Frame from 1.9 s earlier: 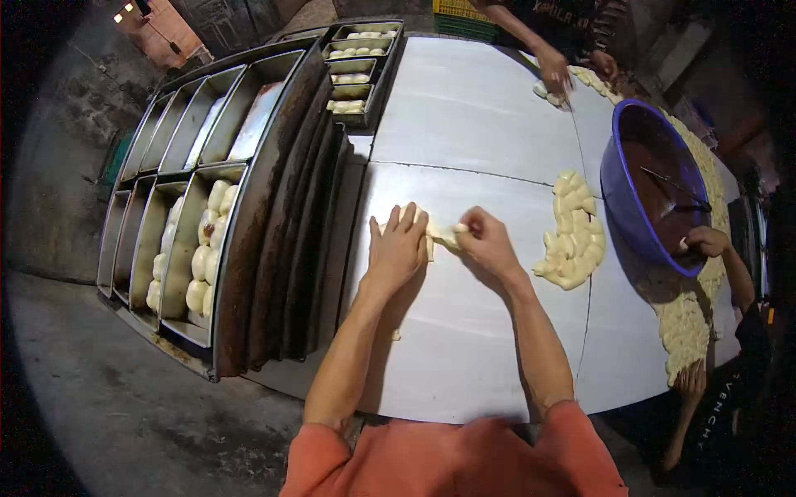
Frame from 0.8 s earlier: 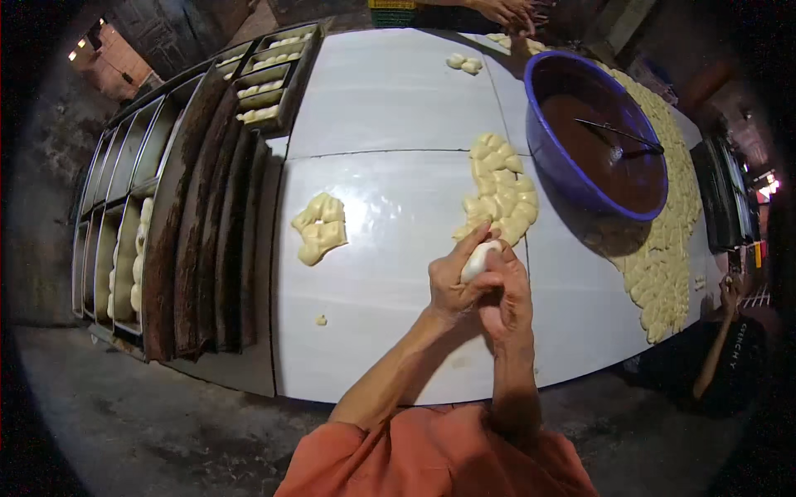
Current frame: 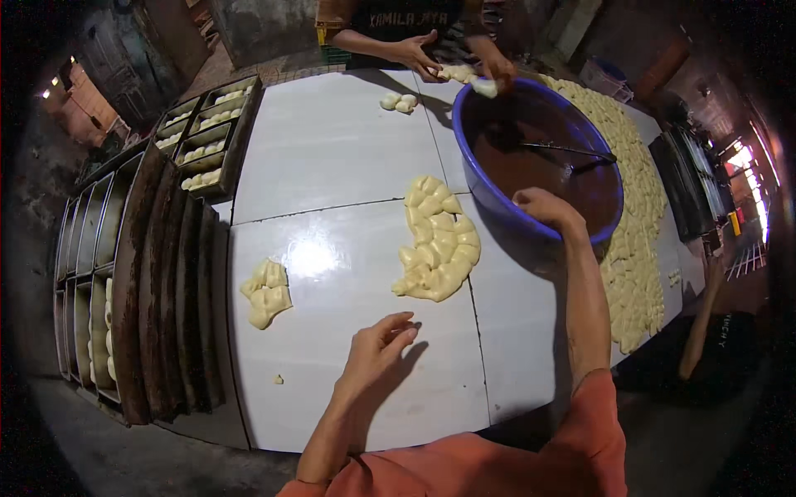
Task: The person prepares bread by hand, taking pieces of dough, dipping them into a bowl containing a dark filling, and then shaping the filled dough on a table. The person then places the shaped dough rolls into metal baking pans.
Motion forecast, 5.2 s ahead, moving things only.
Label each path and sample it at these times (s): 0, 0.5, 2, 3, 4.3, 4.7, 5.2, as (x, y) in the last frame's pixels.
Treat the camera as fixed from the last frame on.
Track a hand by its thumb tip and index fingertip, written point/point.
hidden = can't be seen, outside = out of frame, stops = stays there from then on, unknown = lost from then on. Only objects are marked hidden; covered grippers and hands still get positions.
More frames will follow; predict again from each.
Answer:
dough piece shaped into a filled roll: (519, 201) (473, 255) (336, 352) (338, 374) stops
dough piece shaped into a filled roll: hidden hidden hidden (267, 300) (355, 329) (386, 327) (446, 282)
left hand: (413, 333)/(410, 318) (443, 284)/(458, 274) (338, 361)/(347, 346) (275, 322)/(262, 302) (354, 344)/(355, 328) (355, 332)/(338, 294) (444, 328)/(425, 286)
right hand: (512, 210)/(513, 207) (485, 227)/(474, 222) (336, 339)/(347, 338) (279, 307)/(283, 290) (354, 332)/(349, 314) (382, 331)/(391, 317) (467, 255)/(456, 236)

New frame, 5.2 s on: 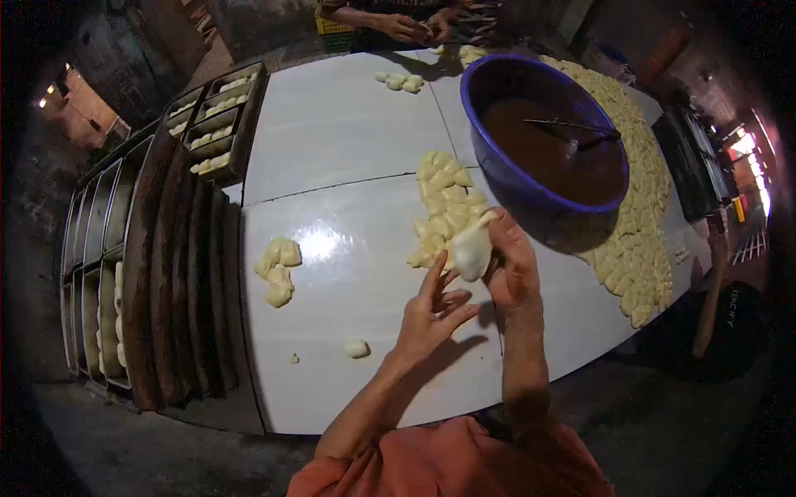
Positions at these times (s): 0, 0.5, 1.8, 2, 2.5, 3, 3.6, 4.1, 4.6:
dough piece shaped into a filled roll: (471, 248) (538, 177) (375, 273) (363, 292) (361, 308) (354, 333) stops
dough piece shaped into a filled roll: hidden hidden (277, 294) (277, 294) (277, 294) (277, 294) (288, 280) (312, 274) (355, 291)
left hand: (468, 296)/(448, 256) (427, 309)/(423, 291) (367, 270)/(373, 261) (355, 272)/(366, 269) (358, 304)/(366, 291) (318, 315)/(320, 301) (276, 303)/(262, 278) (309, 285)/(306, 275) (350, 308)/(327, 268)
right hand: (492, 221)/(480, 204) (528, 189)/(531, 190) (381, 281)/(381, 275) (372, 305)/(370, 293) (368, 289)/(372, 284) (366, 333)/(364, 324) (297, 285)/(296, 277) (305, 280)/(310, 272) (366, 289)/(361, 274)

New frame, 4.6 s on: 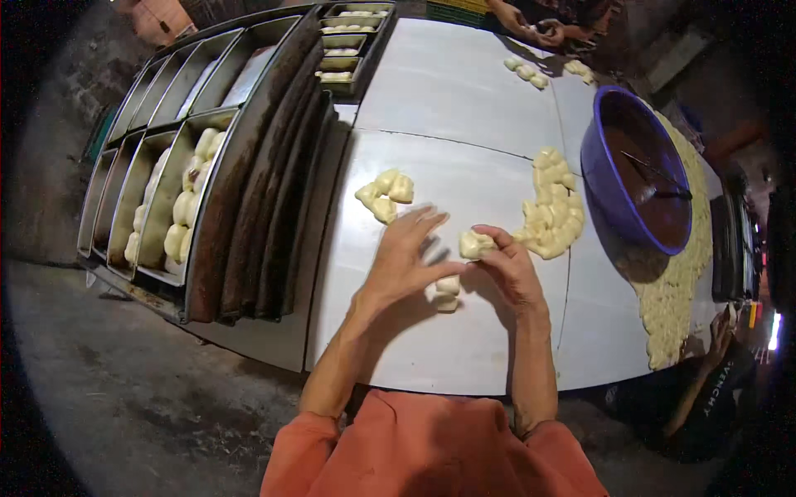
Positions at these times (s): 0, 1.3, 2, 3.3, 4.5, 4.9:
dough piece shaped into a filled roll: (475, 245) (614, 204) (547, 244) (489, 269) (461, 312) (463, 314)
left hand: (454, 261)/(442, 216) (534, 269)/(529, 254) (526, 236)/(533, 239) (485, 264)/(486, 257) (448, 332)/(439, 288) (386, 193)/(387, 163)
right hand: (483, 247)/(474, 232) (606, 212)/(604, 212) (562, 245)/(558, 222) (493, 257)/(494, 253) (467, 306)/(472, 286) (399, 192)/(413, 176)

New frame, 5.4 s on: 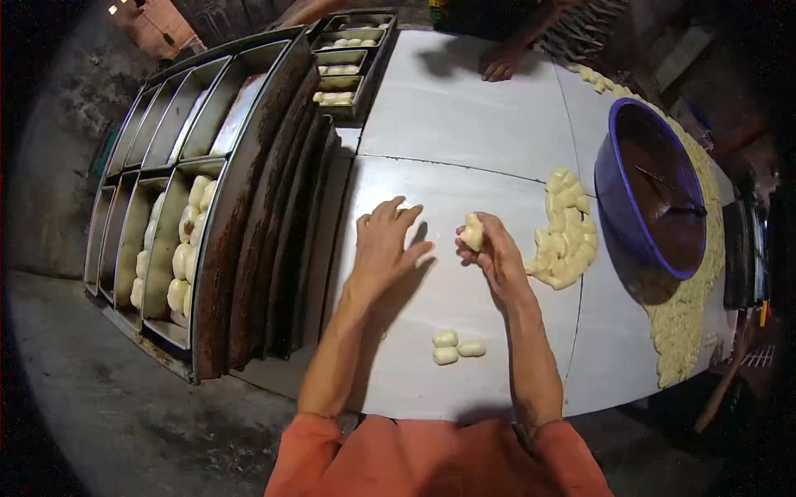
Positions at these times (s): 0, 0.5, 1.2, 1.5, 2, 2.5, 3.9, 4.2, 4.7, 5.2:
dough piece shaped into a filled roll: (471, 232) (516, 271) (657, 215) (627, 216) (576, 266) (484, 270) (468, 335) stops
dough piece shaped into a filled roll: hidden hidden hidden hidden (400, 217) (400, 217) (400, 217) (400, 217) (400, 217) (480, 258)
left hand: (427, 244)/(416, 207) (498, 262)/(487, 223) (530, 308)/(526, 282) (519, 314)/(516, 300) (554, 264)/(560, 261) (480, 271)/(481, 265) (463, 341)/(450, 304) (450, 356)/(450, 328) (390, 250)/(366, 222) (411, 248)/(395, 224)
right hand: (479, 228)/(475, 218) (504, 271)/(514, 251) (661, 202)/(659, 202) (620, 220)/(618, 218) (589, 239)/(581, 233) (484, 281)/(485, 270) (483, 333)/(483, 323) (465, 360)/(467, 331) (413, 221)/(413, 191) (485, 249)/(486, 230)

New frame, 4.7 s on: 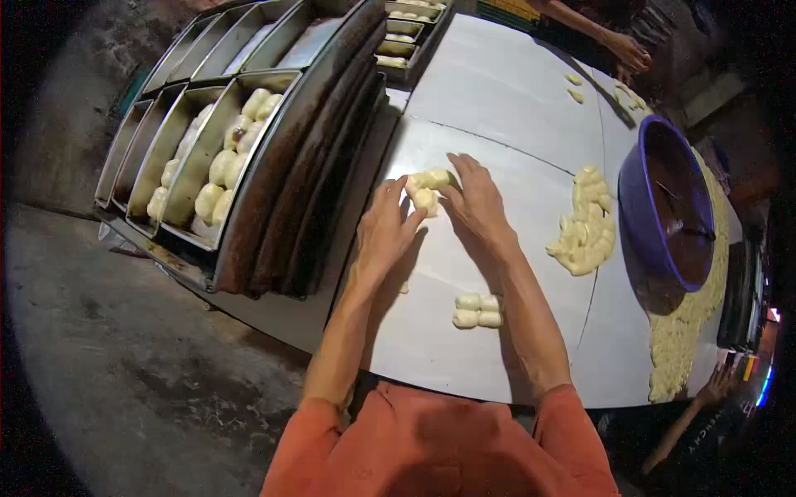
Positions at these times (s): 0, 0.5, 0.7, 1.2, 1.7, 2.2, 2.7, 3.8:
dough piece shaped into a filled roll: (438, 179) (507, 230) (512, 246) (566, 268) (651, 223) (655, 240) (540, 256) (519, 285)
left hand: (423, 209)/(403, 179) (444, 210)/(432, 185) (503, 252)/(499, 244) (583, 289)/(573, 230) (529, 259)/(527, 244) (586, 267)/(583, 261) (519, 243)/(523, 243) (530, 296)/(532, 286)
right hand: (448, 186)/(453, 158) (514, 221)/(515, 206) (507, 247)/(507, 242) (586, 256)/(577, 247) (649, 221)/(649, 219) (669, 225)/(663, 221) (533, 272)/(548, 246) (529, 276)/(538, 274)

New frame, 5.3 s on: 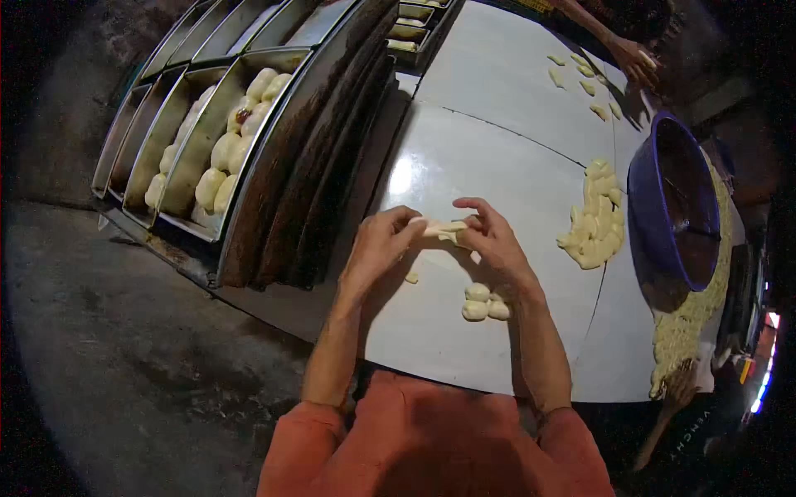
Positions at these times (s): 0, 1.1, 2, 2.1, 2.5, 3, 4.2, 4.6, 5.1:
dough piece shaped into a filled roll: (448, 231) (548, 266) (663, 219) (653, 227) (671, 237) (562, 250) (545, 272) (536, 290) (512, 303)
small lump of plain dough: (417, 225) (429, 239) stops
left hand: (423, 225)/(418, 225) (537, 267)/(532, 256) (561, 269)/(556, 250) (563, 276)/(559, 260) (598, 280)/(593, 272) (540, 239)/(541, 239) (544, 269)/(548, 259) (530, 281)/(525, 267) (502, 314)/(509, 291)
right hand: (463, 231)/(453, 218) (554, 269)/(557, 258) (663, 214)/(661, 214) (646, 228)/(645, 228) (678, 218)/(676, 217) (566, 266)/(576, 234) (550, 258)/(556, 261) (544, 297)/(546, 285) (511, 320)/(518, 292)

